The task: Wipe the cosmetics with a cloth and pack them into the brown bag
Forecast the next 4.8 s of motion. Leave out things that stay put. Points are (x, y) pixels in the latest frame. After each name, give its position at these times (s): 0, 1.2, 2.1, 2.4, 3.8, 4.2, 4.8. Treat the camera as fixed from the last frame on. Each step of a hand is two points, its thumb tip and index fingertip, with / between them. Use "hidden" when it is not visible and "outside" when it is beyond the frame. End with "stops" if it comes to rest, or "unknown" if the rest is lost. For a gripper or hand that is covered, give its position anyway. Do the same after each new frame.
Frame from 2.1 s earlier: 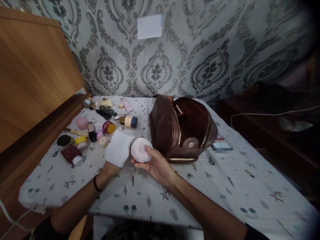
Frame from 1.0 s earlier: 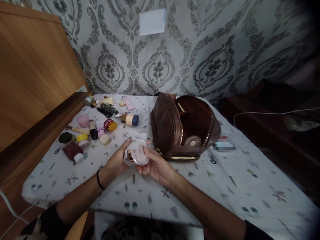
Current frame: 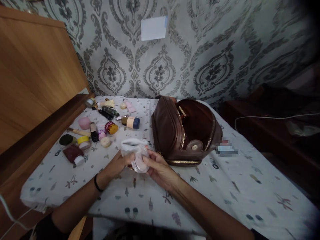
white cloth: (134, 147) (122, 152) (132, 160) (139, 162) (129, 152) (137, 163) (128, 148)
round pale pink powder jar: (139, 163) (138, 150) (141, 156) (141, 151) (145, 152) (146, 149) (140, 158)
left hand: (136, 154)/(143, 152) (140, 161)/(135, 139) (145, 171)/(144, 149) (144, 165)/(147, 147) (134, 151)/(139, 140) (146, 167)/(151, 147) (136, 145)/(140, 143)
right hand: (143, 158)/(138, 154) (141, 158)/(137, 158) (136, 162)/(142, 161) (140, 159)/(143, 156) (142, 159)/(146, 146) (138, 165)/(148, 146) (137, 170)/(142, 149)

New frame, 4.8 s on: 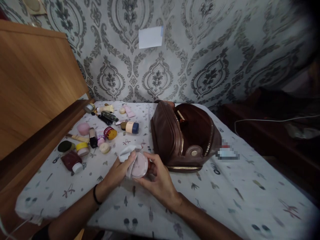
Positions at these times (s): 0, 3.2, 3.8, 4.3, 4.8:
white cloth: (127, 155) (132, 157) (133, 171) (127, 163) (131, 159)
round pale pink powder jar: (138, 165) (144, 164) (143, 168) (136, 156) (148, 166)
left hand: (134, 151)/(139, 149) (137, 154)/(140, 158) (140, 153)/(141, 156) (133, 143)/(136, 149) (143, 159)/(146, 153)

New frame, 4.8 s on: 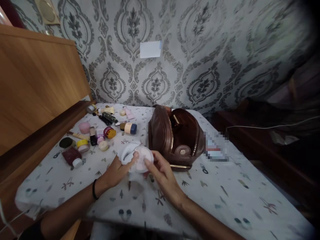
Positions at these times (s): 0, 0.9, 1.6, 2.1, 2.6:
white cloth: (129, 153) (127, 152) (138, 165) (135, 180) (128, 165)
round pale pink powder jar: (143, 159) (141, 160) (145, 158) (150, 159) (197, 110)
left hand: (139, 153)/(142, 150) (137, 154)/(142, 145) (143, 173)/(146, 147) (143, 176)/(152, 164) (137, 158)/(145, 153)
right hand: (144, 159)/(141, 155) (140, 162)/(140, 155) (147, 157)/(143, 152) (156, 168)/(146, 147) (197, 121)/(197, 99)

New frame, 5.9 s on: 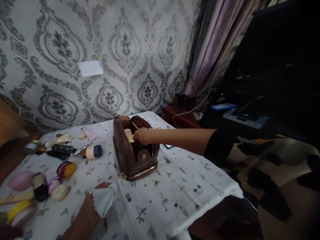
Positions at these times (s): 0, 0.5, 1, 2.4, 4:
white cloth: (105, 199) (105, 200) hidden (105, 198) (137, 125)

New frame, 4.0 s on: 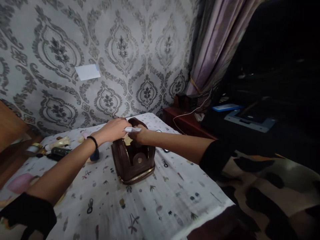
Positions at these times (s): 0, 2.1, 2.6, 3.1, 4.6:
white cloth: (131, 129) (34, 141) (26, 146) hidden (80, 210)
silver jar with gold lid: (34, 150) hidden hidden hidden (92, 192)
left hand: (124, 130)/(127, 135) (43, 144)/(34, 146) (41, 147)/(25, 149) unknown

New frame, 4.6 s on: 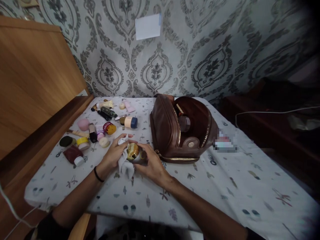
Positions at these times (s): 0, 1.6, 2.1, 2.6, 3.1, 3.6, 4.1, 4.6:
white cloth: (125, 162) (126, 170) (115, 136) (132, 153) (124, 157) (124, 165) (122, 145) (127, 157)
silver jar with gold lid: (137, 153) (138, 153) (137, 155) (139, 154) (132, 161) (132, 157) (140, 151) (138, 154)
left hand: (134, 140)/(132, 136) (127, 139)/(131, 142) (111, 126)/(117, 127) (138, 153)/(144, 140) (132, 142)/(130, 155) (123, 150)/(125, 145) (125, 139)/(127, 136) (127, 138)/(138, 138)
right hand: (134, 164)/(134, 144) (144, 146)/(132, 153) (143, 148)/(134, 154) (136, 154)/(136, 150) (134, 168)/(128, 151) (135, 166)/(131, 149) (131, 161)/(137, 143) (129, 168)/(134, 144)

